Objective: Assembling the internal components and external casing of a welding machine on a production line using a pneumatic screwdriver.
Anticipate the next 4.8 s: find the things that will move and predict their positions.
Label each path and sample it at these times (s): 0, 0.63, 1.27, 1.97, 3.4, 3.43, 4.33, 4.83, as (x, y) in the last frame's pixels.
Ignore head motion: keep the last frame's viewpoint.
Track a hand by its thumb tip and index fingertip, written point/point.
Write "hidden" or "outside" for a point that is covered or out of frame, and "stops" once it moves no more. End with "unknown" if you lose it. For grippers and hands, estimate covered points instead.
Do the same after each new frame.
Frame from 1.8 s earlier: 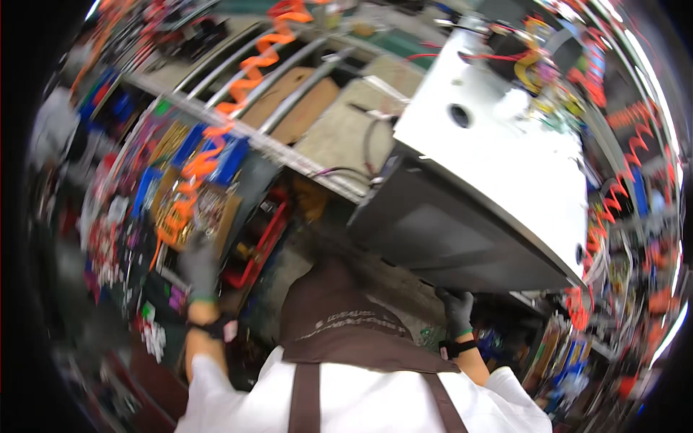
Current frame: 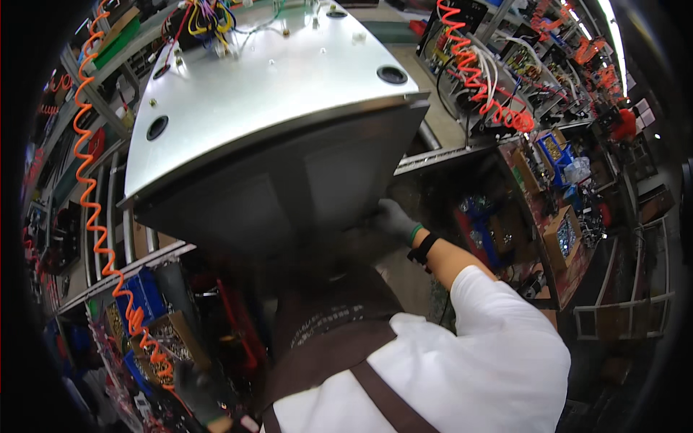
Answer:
pneumatic screwdriver with coiled orange hose: (531, 165) (531, 165) (525, 167) (543, 165) (393, 290) (391, 290) (382, 287) (392, 287)
left hand: (187, 368)/(188, 359) (286, 245)/(291, 242) (268, 256)/(283, 251) (264, 254)/(276, 257) (329, 237)/(337, 239) (329, 235)/(337, 238) (333, 230)/(332, 238) (307, 236)/(316, 240)
right hand: (363, 222)/(357, 212) (382, 205)/(377, 195) (527, 173)/(522, 171) (547, 175)/(541, 158) (390, 313)/(402, 305) (389, 313)/(401, 305) (377, 307)/(389, 295) (383, 300)/(388, 282)

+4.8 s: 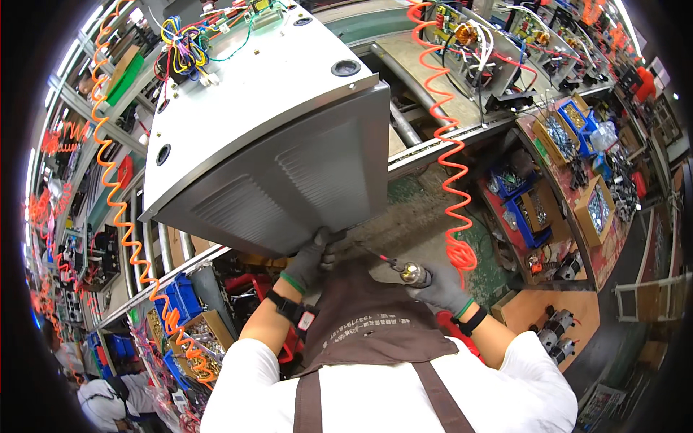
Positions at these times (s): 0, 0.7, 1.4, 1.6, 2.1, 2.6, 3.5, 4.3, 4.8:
grey louvered front panel: (279, 182) (281, 176) (285, 190) (286, 185) (269, 184) (263, 183) (226, 162) (222, 177) (226, 179)
pneumatic screwdriver with coiled orange hose: (414, 275) (404, 212) (412, 194) (412, 192) (401, 196) (401, 196) (399, 232) (366, 219) (364, 222)
left hand: (326, 231)/(337, 234) (269, 246)/(238, 237) (240, 233)/(228, 219) (244, 236)/(236, 221) (240, 240)/(237, 223) (238, 246)/(237, 225) (227, 249)/(208, 225) (234, 258)/(202, 242) (236, 258)/(202, 247)
right hand: (405, 289)/(410, 270) (378, 229)/(375, 210) (387, 207)/(382, 196) (388, 209)/(384, 199) (383, 212)/(380, 205) (381, 209)/(377, 203) (386, 243)/(389, 230) (366, 234)/(369, 225) (364, 236)/(366, 225)

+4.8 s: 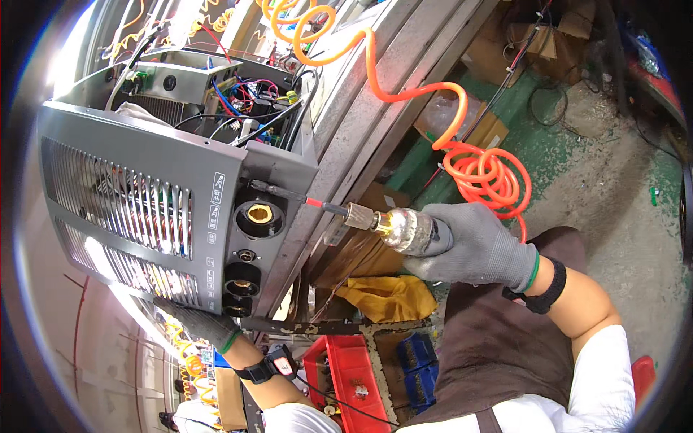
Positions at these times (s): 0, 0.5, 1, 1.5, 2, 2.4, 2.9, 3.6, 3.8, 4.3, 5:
grey louvered front panel: (132, 222) (126, 226) (143, 227) (156, 218) (166, 217) (166, 217) (166, 217) (166, 217) (166, 217) (151, 252) (143, 254)
pneumatic screwdriver with coiled orange hose: (407, 231) (402, 229) (407, 216) (404, 208) (453, 253) (448, 294) (430, 307) (413, 318) (394, 302) (368, 269) (367, 269)
left hand: (158, 302)/(155, 292) (155, 302)/(154, 290) (165, 302)/(168, 287) (173, 300)/(176, 283) (213, 331)/(227, 326) (349, 311)/(355, 296) (320, 316)/(336, 308) (269, 336)/(302, 325) (231, 340)/(234, 317) (223, 309)/(196, 312) (234, 305)/(197, 303)
right hand: (412, 266)/(423, 238) (404, 277)/(417, 238) (401, 268)/(398, 192) (394, 256)/(400, 183) (444, 297)/(438, 231) (461, 328)/(452, 278) (440, 339)/(434, 292) (417, 349)/(411, 304) (392, 335)/(391, 286) (369, 300)/(367, 257) (366, 302)/(362, 258)

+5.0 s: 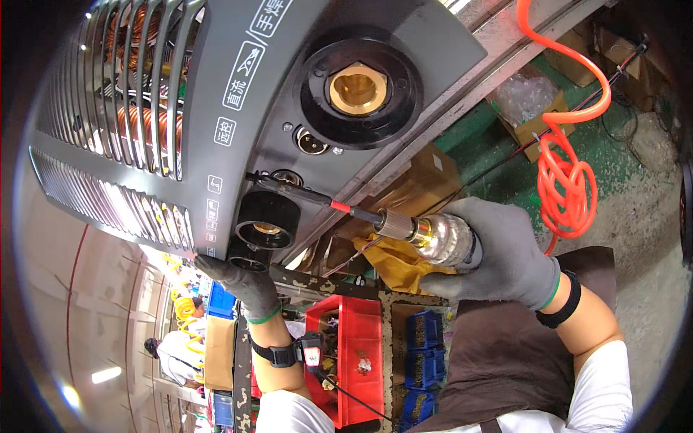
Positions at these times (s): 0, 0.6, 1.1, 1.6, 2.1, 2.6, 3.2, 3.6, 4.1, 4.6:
grey louvered front panel: (135, 173) (179, 145) (185, 127) (201, 113) (198, 117) (212, 112) (212, 112) (212, 112) (231, 128) (224, 135)
pneumatic screwdriver with coiled orange hose: (442, 239) (427, 235) (432, 233) (434, 228) (439, 225) (451, 228) (457, 311) (434, 317) (358, 286) (350, 283)
left hand: (246, 250)/(199, 241) (244, 243)/(221, 226) (239, 246)/(220, 228) (236, 238)/(239, 216) (247, 233)/(237, 217) (384, 295)/(394, 283) (291, 311)/(329, 301) (282, 320)/(311, 307) (215, 253)/(229, 238) (209, 249)/(230, 226)
right hand: (429, 281)/(441, 223) (406, 258)/(420, 219) (409, 249)/(425, 212) (411, 247)/(430, 206) (414, 261)/(436, 199) (427, 269)/(447, 210) (455, 339)/(457, 297) (431, 340)/(432, 301) (356, 311)/(361, 276) (344, 306)/(350, 271)

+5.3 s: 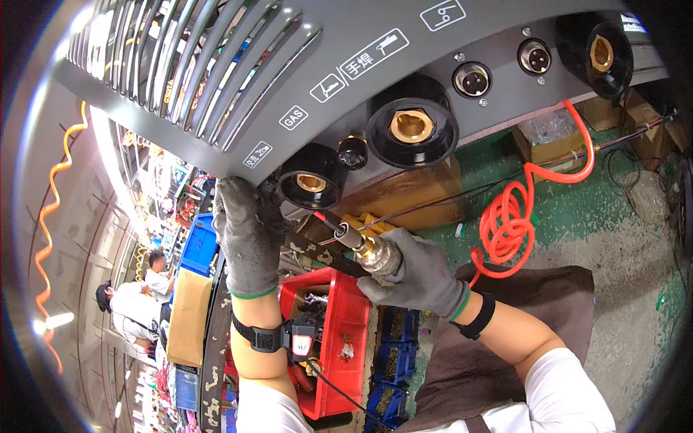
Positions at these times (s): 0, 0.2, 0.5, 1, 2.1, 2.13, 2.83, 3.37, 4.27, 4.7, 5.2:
grey louvered front panel: (287, 54) (289, 55) (295, 55) (300, 47) (282, 48) (282, 48) (284, 46) (270, 47) (254, 52) stops
pneumatic screwdriver with coiled orange hose: (378, 255) (379, 257) (372, 257) (375, 257) (371, 262) (369, 262) (368, 261) (371, 271) (367, 264) stops
left hand: (254, 181)/(248, 161) (240, 179)/(250, 164) (267, 187)/(246, 159) (252, 185)/(256, 154) (240, 191)/(251, 157) (242, 191)/(252, 157) (267, 195)/(233, 161) (256, 200)/(269, 184) (254, 201)/(258, 151) (228, 194)/(253, 146) (266, 203)/(242, 158)
right hand: (362, 282)/(378, 242) (363, 284)/(379, 245) (358, 283)/(372, 245) (357, 285)/(374, 246) (353, 290)/(370, 247) (352, 291)/(369, 248) (352, 292)/(368, 248) (355, 299)/(369, 259) (352, 293)/(366, 249) stops

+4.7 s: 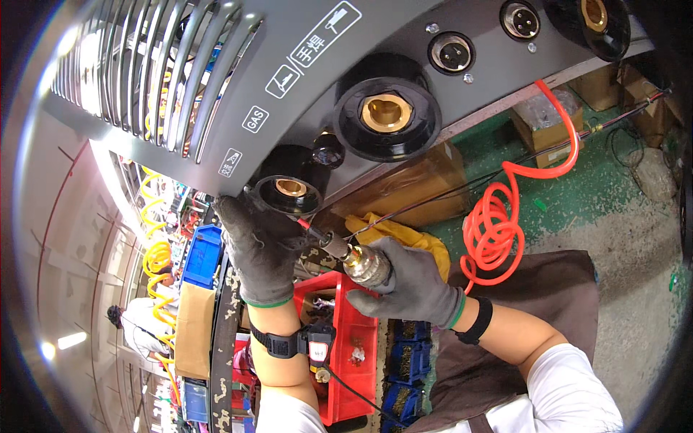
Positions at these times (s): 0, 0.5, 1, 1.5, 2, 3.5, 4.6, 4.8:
grey louvered front panel: (233, 60) (234, 57) (246, 56) (299, 15) outside (306, 10) stops
pneumatic screwdriver with coiled orange hose: (367, 266) (368, 265) (369, 264) (374, 253) (381, 253) (407, 267) (432, 303) (424, 297)
left hand: (217, 205)/(241, 154) (257, 211)/(234, 167) (289, 200)/(234, 165) (249, 190)/(257, 161) (259, 187)/(276, 159) (260, 228)/(269, 191) (293, 271)/(309, 247) (227, 242)/(254, 208)
right hand: (353, 298)/(364, 251) (354, 298)/(367, 250) (355, 296)/(369, 251) (352, 281)/(371, 240) (359, 275)/(377, 241) (388, 297)/(399, 253) (429, 340)/(431, 294) (430, 349)/(422, 287)

